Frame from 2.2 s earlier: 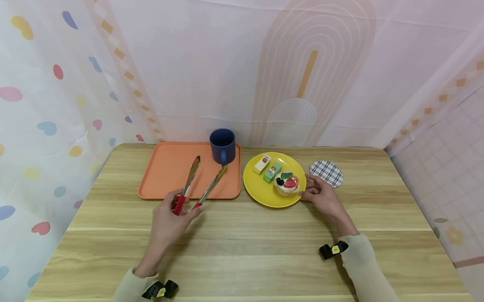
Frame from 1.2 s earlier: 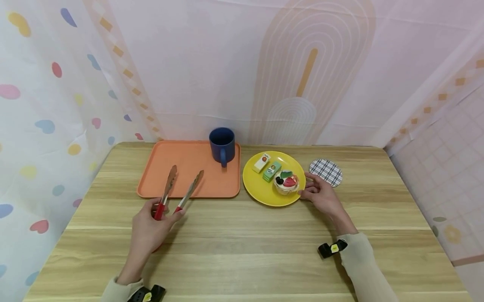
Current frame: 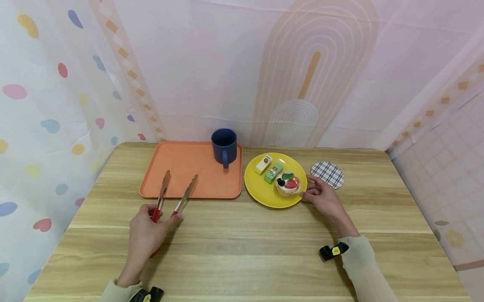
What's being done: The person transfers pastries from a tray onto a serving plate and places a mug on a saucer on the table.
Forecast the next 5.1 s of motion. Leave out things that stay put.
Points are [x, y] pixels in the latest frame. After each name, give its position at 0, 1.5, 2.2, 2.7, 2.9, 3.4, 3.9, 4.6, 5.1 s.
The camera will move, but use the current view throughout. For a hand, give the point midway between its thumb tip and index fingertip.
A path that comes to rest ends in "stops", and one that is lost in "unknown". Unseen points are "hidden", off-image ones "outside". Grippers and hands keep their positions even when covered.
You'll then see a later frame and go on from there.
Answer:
metal tongs with red handles: [176, 212] [166, 217] stops
left hand: [161, 212] [155, 192] [178, 176] [193, 168] [198, 165] [206, 157] [213, 156] [219, 157] [218, 157]
right hand: [292, 184] [295, 183] [304, 177] [312, 174] [316, 174] [321, 175] stops

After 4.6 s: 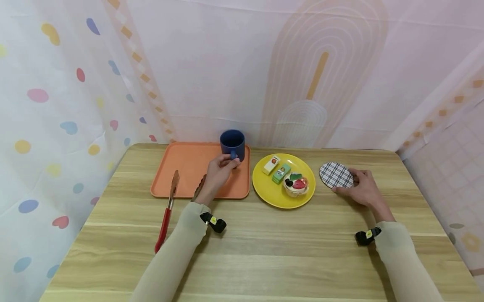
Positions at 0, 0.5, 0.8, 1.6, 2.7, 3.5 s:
dark blue mug: [233, 145] [233, 145] [234, 146] [237, 145] [237, 144] [250, 143]

